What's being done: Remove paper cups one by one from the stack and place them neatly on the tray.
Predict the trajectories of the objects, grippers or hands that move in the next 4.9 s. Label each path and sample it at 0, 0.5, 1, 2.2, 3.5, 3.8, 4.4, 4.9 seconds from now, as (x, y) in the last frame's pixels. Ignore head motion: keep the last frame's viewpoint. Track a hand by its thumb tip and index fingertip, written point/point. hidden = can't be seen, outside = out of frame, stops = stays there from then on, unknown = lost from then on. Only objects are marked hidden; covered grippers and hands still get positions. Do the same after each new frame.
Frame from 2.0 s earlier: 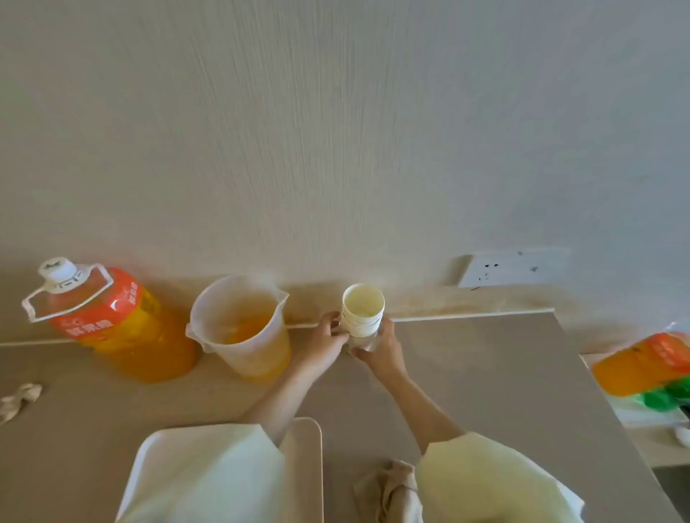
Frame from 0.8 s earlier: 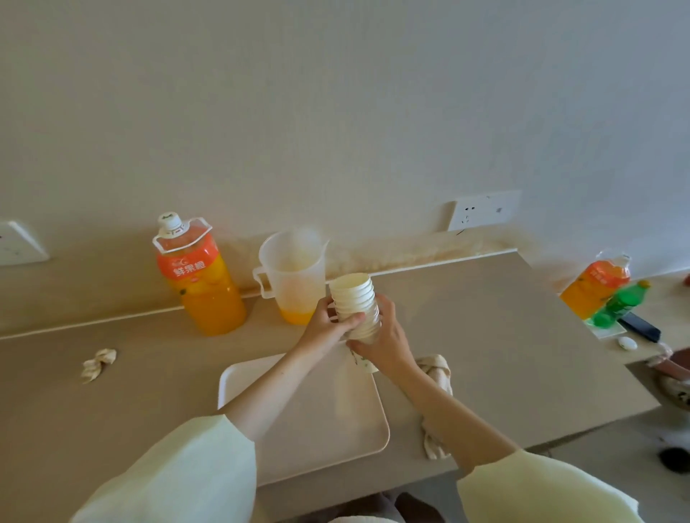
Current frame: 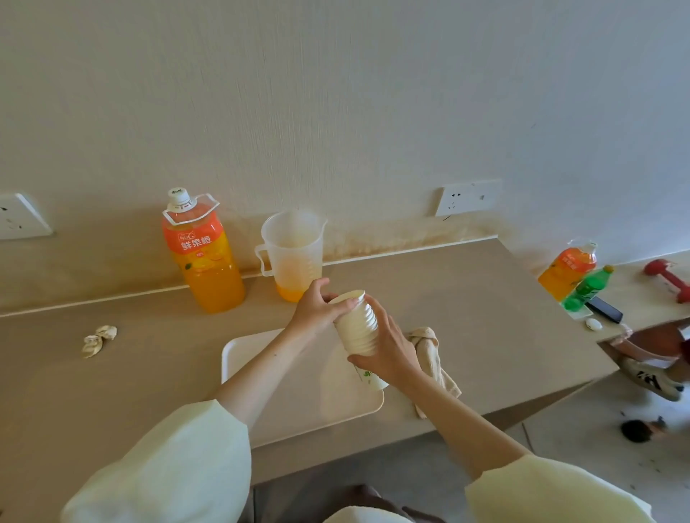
stack of paper cups: (360, 336) (381, 328) (403, 336) (401, 331) (397, 328) (381, 329) stops
white paper cup with green print: (348, 303) (337, 279) (345, 317) (356, 314) stops
white paper cup with green print: hidden hidden hidden hidden (376, 290) (316, 317) stops
left hand: (361, 297)/(329, 278) (333, 260)/(302, 253) (354, 320)/(323, 293) (362, 313)/(344, 291) (373, 283)/(349, 262) (326, 309)/(300, 286) (324, 332)/(305, 298) (325, 330)/(308, 300)
right hand: (349, 357)/(366, 295) (375, 350)/(395, 298) (393, 354)/(417, 306) (393, 352)/(413, 305) (392, 348)/(405, 305) (373, 348)/(389, 307) (377, 345)/(395, 312) (375, 351)/(389, 312)

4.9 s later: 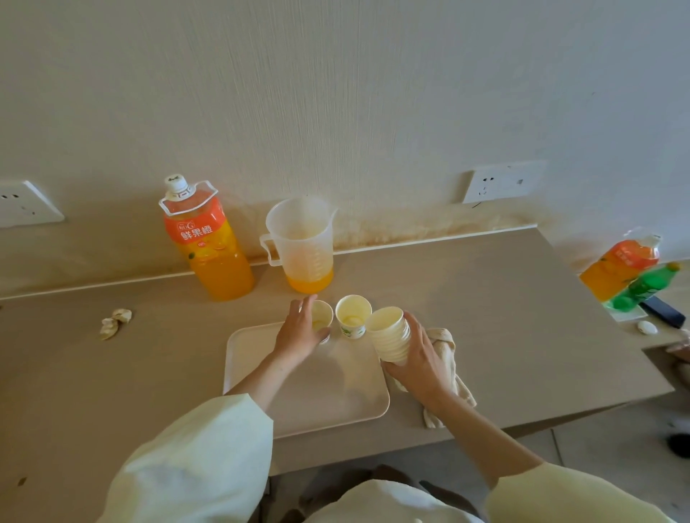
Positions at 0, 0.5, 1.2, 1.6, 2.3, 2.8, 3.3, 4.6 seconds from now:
stack of paper cups: (389, 335) (377, 336) (345, 339) (325, 345) (340, 348) (339, 346) (336, 345) (288, 369)
white paper cup with green print: hidden hidden (331, 319) (269, 320) (280, 330) (280, 326) (278, 327) (273, 326)
left hand: (330, 327)/(315, 294) (351, 316)/(337, 292) (347, 321)/(331, 298) (258, 300)/(247, 294) (289, 339)/(270, 304) (290, 333)/(270, 303) (293, 317)/(269, 295) (284, 341)/(259, 331)
right hand: (381, 355)/(399, 313) (370, 363)/(388, 313) (337, 362)/(351, 307) (321, 375)/(335, 316) (333, 375)/(350, 316) (334, 374)/(350, 316) (330, 375)/(348, 318) (280, 389)/(289, 339)

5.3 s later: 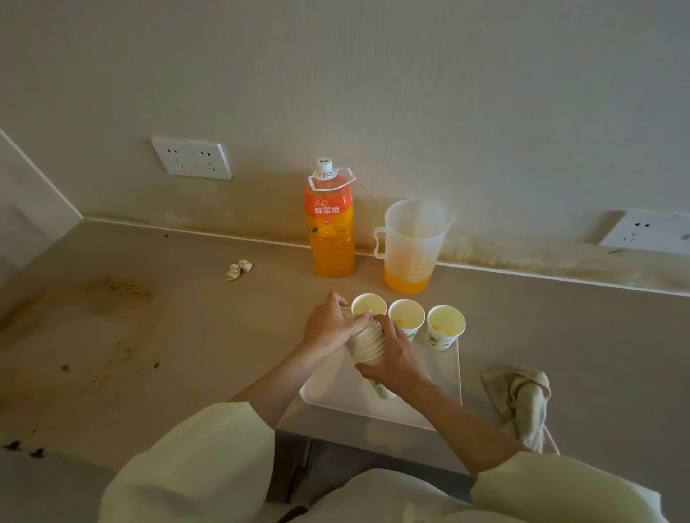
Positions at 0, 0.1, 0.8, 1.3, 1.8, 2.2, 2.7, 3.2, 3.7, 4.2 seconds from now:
stack of paper cups: (368, 346) (365, 347) (371, 348) (376, 350) (376, 350) (379, 347) (368, 359) (360, 367) (370, 361) (379, 358)
white paper cup with green print: (356, 322) (350, 321) (333, 307) stops
white paper cup with green print: hidden hidden hidden hidden hidden hidden (360, 344) (349, 342) (325, 344) (325, 338)
left hand: (372, 313)/(346, 304) (366, 306)/(339, 300) (341, 316)/(325, 284) (347, 313)/(326, 286) (348, 310)/(326, 289) (359, 308)/(345, 307) (377, 345)/(364, 323) (353, 320)/(336, 319) (339, 346)/(310, 315) (341, 346)/(319, 317)
right hand: (358, 365)/(372, 321) (355, 368)/(370, 322) (366, 373)/(380, 323) (368, 373)/(385, 326) (367, 374)/(387, 326) (368, 371)/(390, 325) (358, 381)/(375, 338) (351, 386)/(368, 340) (360, 384)/(380, 335) (369, 382)/(392, 332)

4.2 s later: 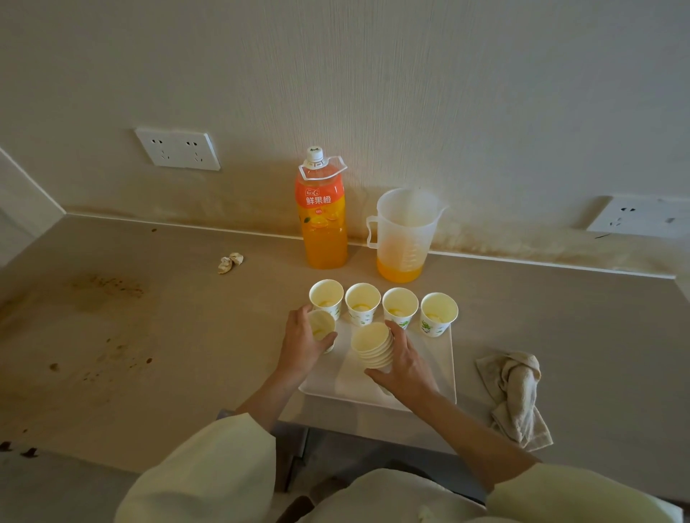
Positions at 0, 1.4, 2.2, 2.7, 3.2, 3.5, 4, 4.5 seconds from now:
stack of paper cups: (374, 346) (382, 343) (400, 354) (409, 344) (407, 342) stops
left hand: (336, 336)/(313, 308) (389, 336)/(378, 306) (377, 314)/(359, 296) (377, 342)/(355, 291) (378, 349)/(358, 294) (377, 347)/(359, 295) (380, 347)/(358, 301) (379, 347)/(357, 301)
right hand: (364, 369)/(386, 320) (369, 362)/(387, 322) (388, 374)/(410, 335) (397, 362)/(424, 322) (395, 361)/(423, 317) stops

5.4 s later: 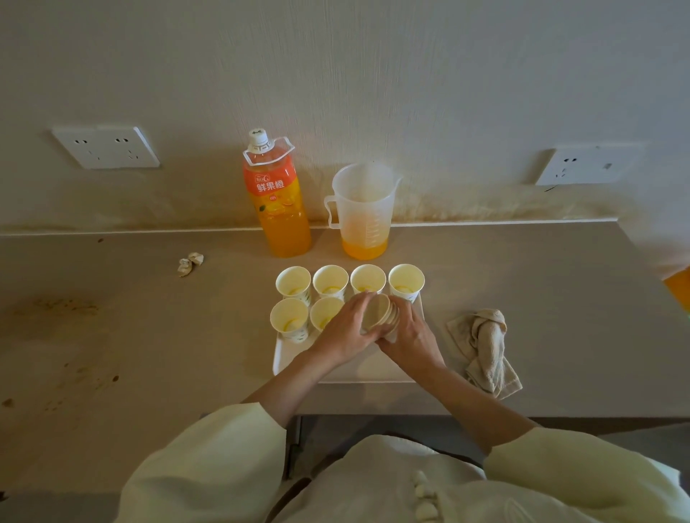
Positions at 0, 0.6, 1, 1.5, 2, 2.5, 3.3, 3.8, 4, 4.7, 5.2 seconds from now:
stack of paper cups: (382, 316) (396, 319) (411, 319) (419, 318) (416, 321) (414, 319) (415, 319) (415, 318) (413, 317) (434, 315) (436, 320)
white paper cup with green print: (375, 311) (395, 313) (388, 299) (384, 315) stops
left hand: (392, 325)/(376, 289) (407, 325)/(390, 295) (387, 294)/(362, 264) (396, 328)/(366, 268) (392, 328)/(364, 268) (390, 326)/(364, 268) (386, 328)/(364, 271) (390, 333)/(364, 271) (401, 327)/(378, 282) (443, 320)/(429, 289) (445, 317)/(427, 284)
right hand: (375, 333)/(387, 300) (389, 338)/(404, 308) (405, 342)/(419, 304) (415, 336)/(433, 298) (408, 340)/(429, 302) (406, 338)/(427, 300) (406, 339)/(428, 300) (405, 336)/(427, 295) (405, 336)/(424, 299) (427, 337)/(438, 302) (425, 335)/(440, 298)

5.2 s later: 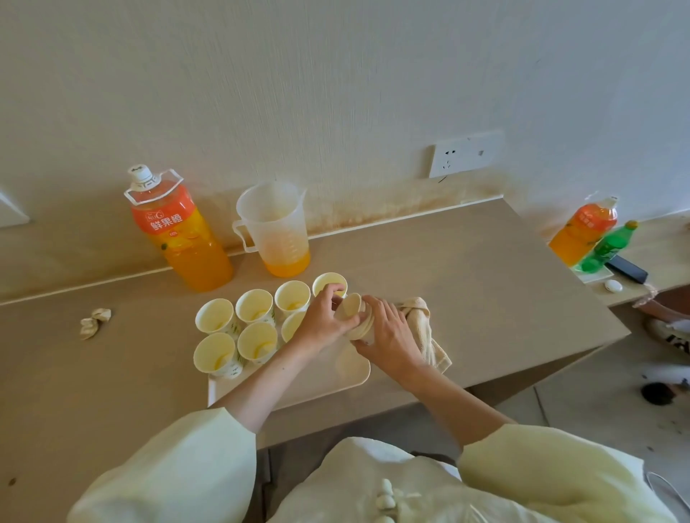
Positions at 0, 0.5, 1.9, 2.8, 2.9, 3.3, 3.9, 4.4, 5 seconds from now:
stack of paper cups: (360, 321) (357, 321) (388, 313) (386, 312) (385, 312) (381, 313) (379, 314) (375, 324) (355, 348)
white paper cup with green print: (349, 310) (348, 309) (347, 319) (346, 318) (346, 318) (339, 321) stops
left hand: (367, 316)/(346, 289) (367, 310)/(347, 290) (358, 333)/(337, 275) (356, 339)/(343, 282) (354, 340)/(343, 282) (341, 341)/(326, 285) (330, 344)/(325, 289) (343, 330)/(348, 304) (363, 344)/(353, 324)
right hand: (353, 338)/(361, 299) (345, 339)/(359, 301) (372, 326)/(403, 290) (369, 325)/(400, 290) (369, 325)/(400, 289) (365, 323)/(396, 287) (364, 324)/(395, 287) (360, 333)/(391, 293) (339, 367)/(359, 323)

